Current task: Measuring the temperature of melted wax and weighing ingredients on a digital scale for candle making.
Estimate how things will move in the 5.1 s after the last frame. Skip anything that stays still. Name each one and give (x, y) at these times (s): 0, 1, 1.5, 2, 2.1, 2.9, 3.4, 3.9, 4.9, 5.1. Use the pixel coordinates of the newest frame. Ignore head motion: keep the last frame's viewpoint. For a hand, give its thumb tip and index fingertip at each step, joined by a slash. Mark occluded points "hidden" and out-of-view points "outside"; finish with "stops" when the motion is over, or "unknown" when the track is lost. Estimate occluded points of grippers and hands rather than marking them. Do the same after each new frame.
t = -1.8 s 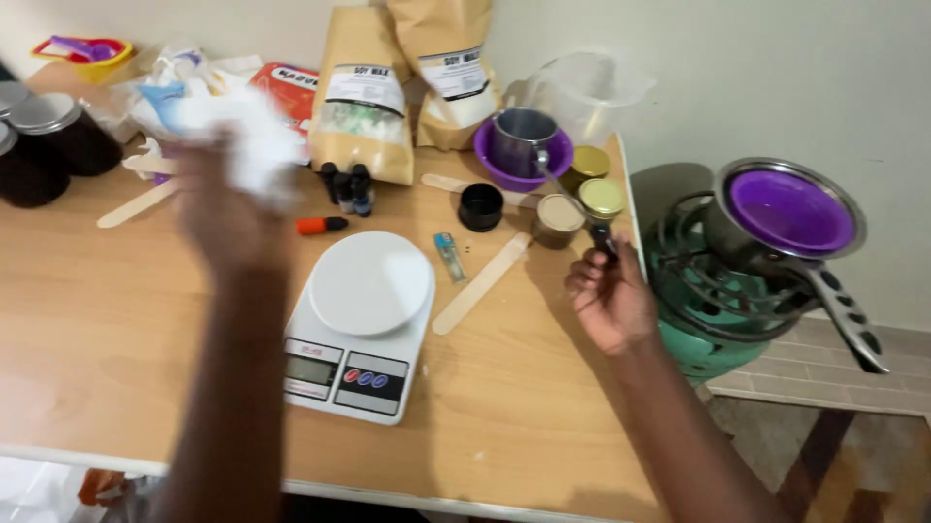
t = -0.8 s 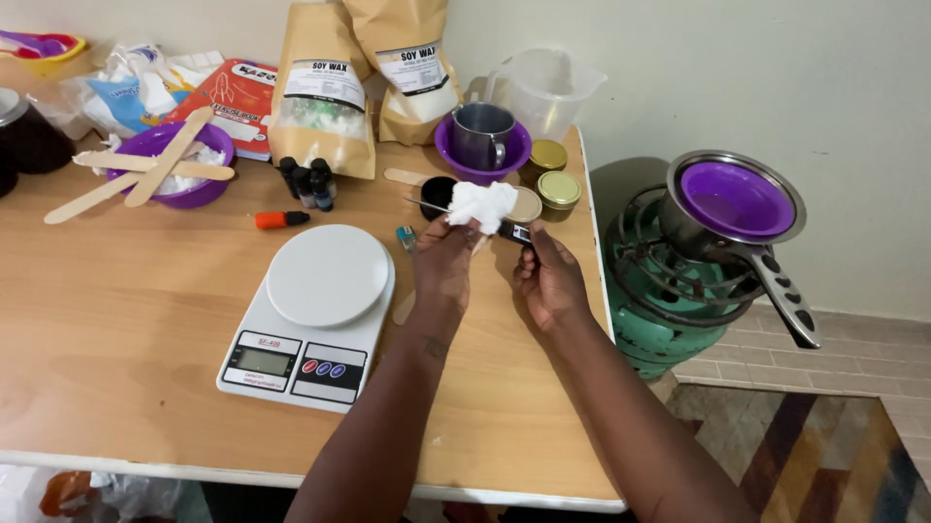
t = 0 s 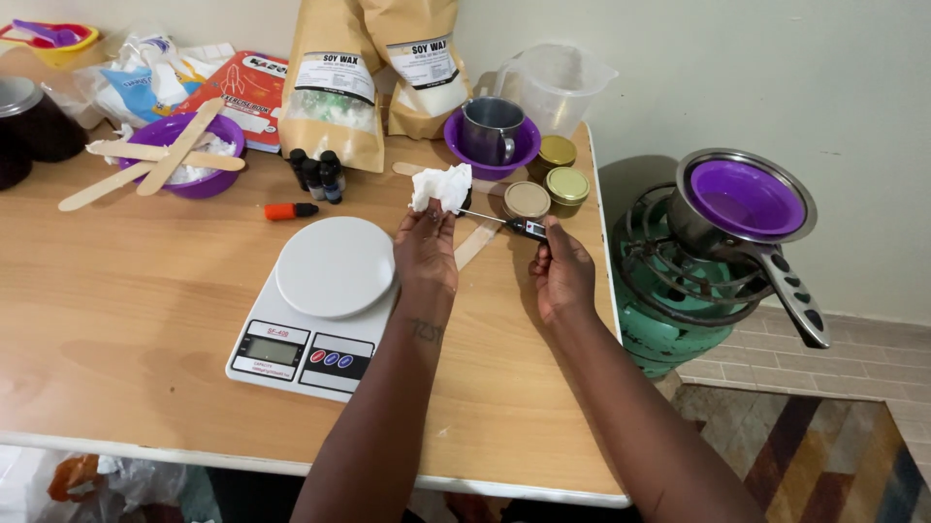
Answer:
crumpled white tissue: (442, 187) (506, 213) (449, 192) (200, 254) (195, 252) (200, 249) (194, 237) (188, 248) stops
black probe thermometer: (512, 224) (489, 231) (409, 191) (184, 235) (172, 227) (186, 230) (200, 234) stops
small black candle tin: (463, 199) (463, 199) (463, 199) (463, 199) (463, 199) (492, 247) (526, 272) stops
purple plastic wax-melting bowl: (746, 199) (746, 199) (746, 199) (746, 199) (746, 199) (746, 199) (746, 199) (746, 199) (731, 211) (732, 211)
left hand: (435, 207)/(424, 212) (515, 223)/(512, 234) (420, 213)/(414, 188) (194, 245)/(179, 264) (185, 235)/(155, 251) (185, 230)/(167, 230) (203, 221)/(194, 224) (333, 159)/(329, 154) (699, 177)/(695, 173) (701, 177)/(695, 174)
right hand: (548, 218)/(548, 241) (525, 223)/(525, 222) (517, 243)/(505, 240) (476, 233)/(482, 226) (461, 222)/(475, 203) (481, 255)/(511, 224) (510, 290)/(546, 250) (620, 280)/(638, 251) (790, 196)/(792, 197) (787, 196)/(788, 201)

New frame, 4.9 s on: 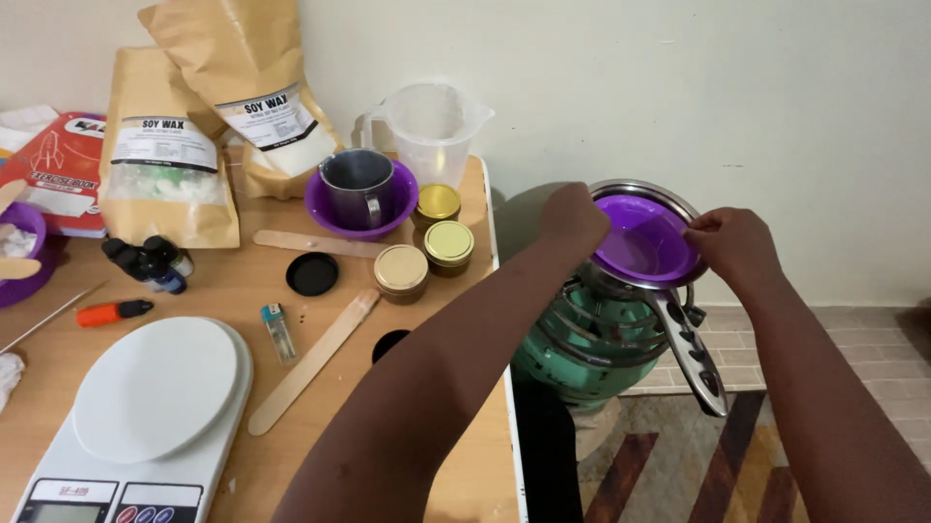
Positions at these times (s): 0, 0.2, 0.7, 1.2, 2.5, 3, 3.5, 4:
small black candle tin: (388, 346) (388, 346) (388, 346) (388, 346) (388, 346) (388, 346) (400, 381) (387, 416)
purple plastic wax-melting bowl: (642, 240) (642, 239) (657, 210) (668, 207) (436, 331) (252, 411) (259, 326) (293, 328)
left hand: (591, 222)/(588, 215) (593, 221)/(589, 216) (612, 185)/(610, 172) (633, 174)/(618, 157) (352, 302)/(370, 290) (183, 406)/(184, 373) (200, 334)/(191, 299) (241, 333)/(231, 306)
right hand: (685, 235)/(689, 234) (683, 235)/(685, 238) (703, 213)/(710, 210) (720, 215)/(727, 200) (496, 314)/(518, 285) (337, 374)/(362, 337) (380, 419)/(422, 347) (383, 457)/(413, 372)

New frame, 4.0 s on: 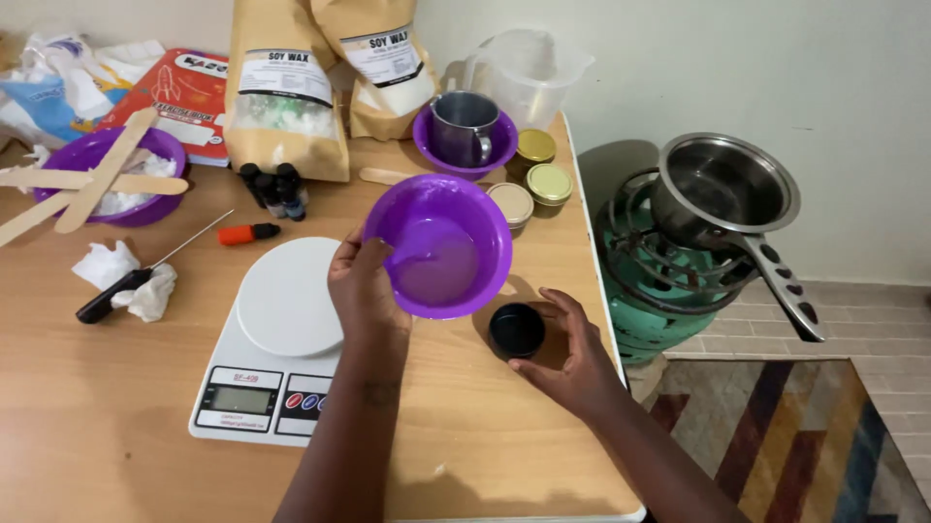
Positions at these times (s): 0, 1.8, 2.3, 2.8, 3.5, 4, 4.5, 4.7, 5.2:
purple plastic wax-melting bowl: (436, 245) (444, 243) (451, 241) (464, 205) (472, 241) (480, 245) stops
left hand: (393, 247)/(382, 222) (399, 241)/(388, 220) (403, 239)/(398, 208) (416, 203)/(409, 169) (431, 238)/(421, 201) (434, 240)/(430, 201) stops

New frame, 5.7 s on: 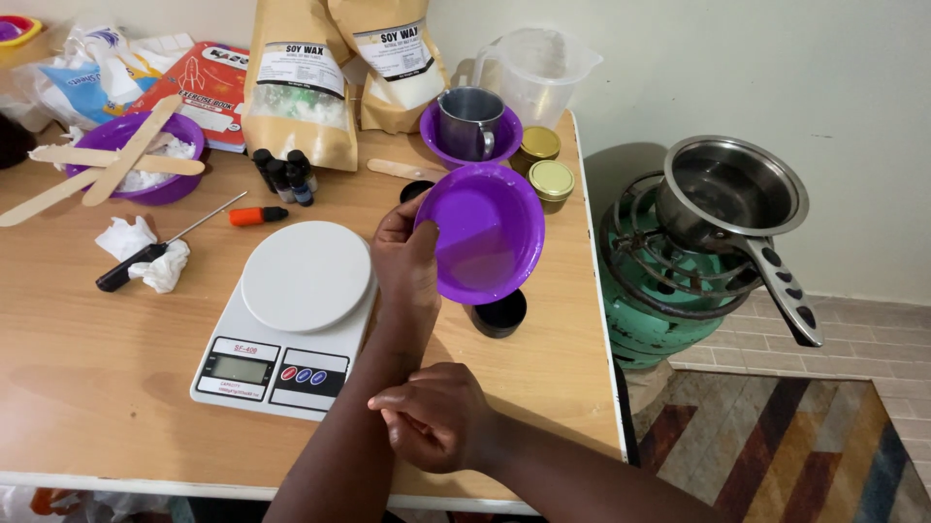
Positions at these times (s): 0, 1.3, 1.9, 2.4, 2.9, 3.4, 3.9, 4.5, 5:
purple plastic wax-melting bowl: (479, 234) (483, 232) (488, 235) (494, 237) (500, 237) (509, 238) (517, 237) (524, 236) (526, 236)
left hand: (433, 230)/(434, 190) (438, 231)/(442, 193) (441, 236)/(449, 198) (444, 240)/(457, 206) (450, 242)/(464, 206) (457, 243)/(471, 224) (465, 246)/(486, 230) (464, 250)/(486, 237) (463, 252)/(489, 240)

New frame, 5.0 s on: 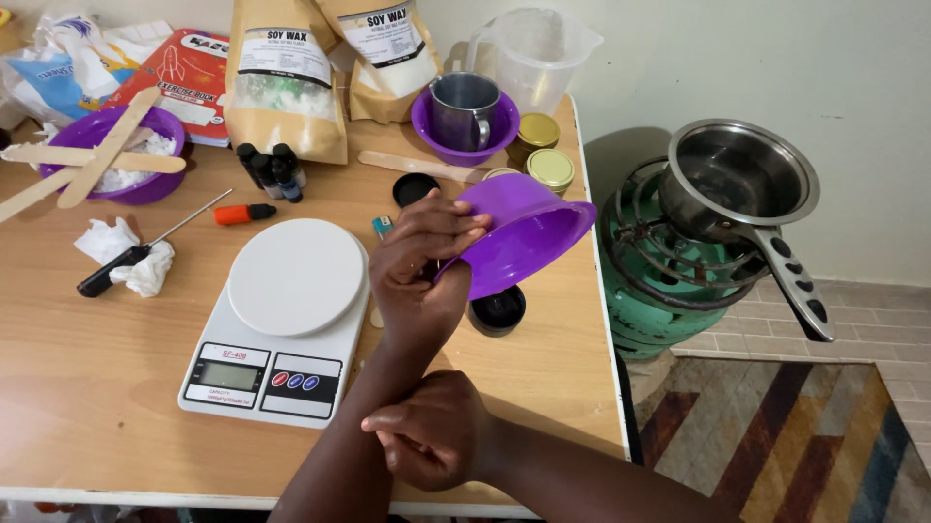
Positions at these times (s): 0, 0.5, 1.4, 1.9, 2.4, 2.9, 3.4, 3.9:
left hand: (455, 252)/(481, 241) (462, 251)/(482, 246) (465, 246)/(489, 238) (473, 237)/(491, 232) (478, 237)/(492, 232) (473, 233)/(489, 232) (470, 234)/(488, 232) (458, 249)/(481, 229)
right hand: (383, 427)/(366, 423) (386, 428)/(367, 425) (386, 422)/(365, 418) outside (504, 507)/(498, 491) (503, 516)/(499, 504) unknown

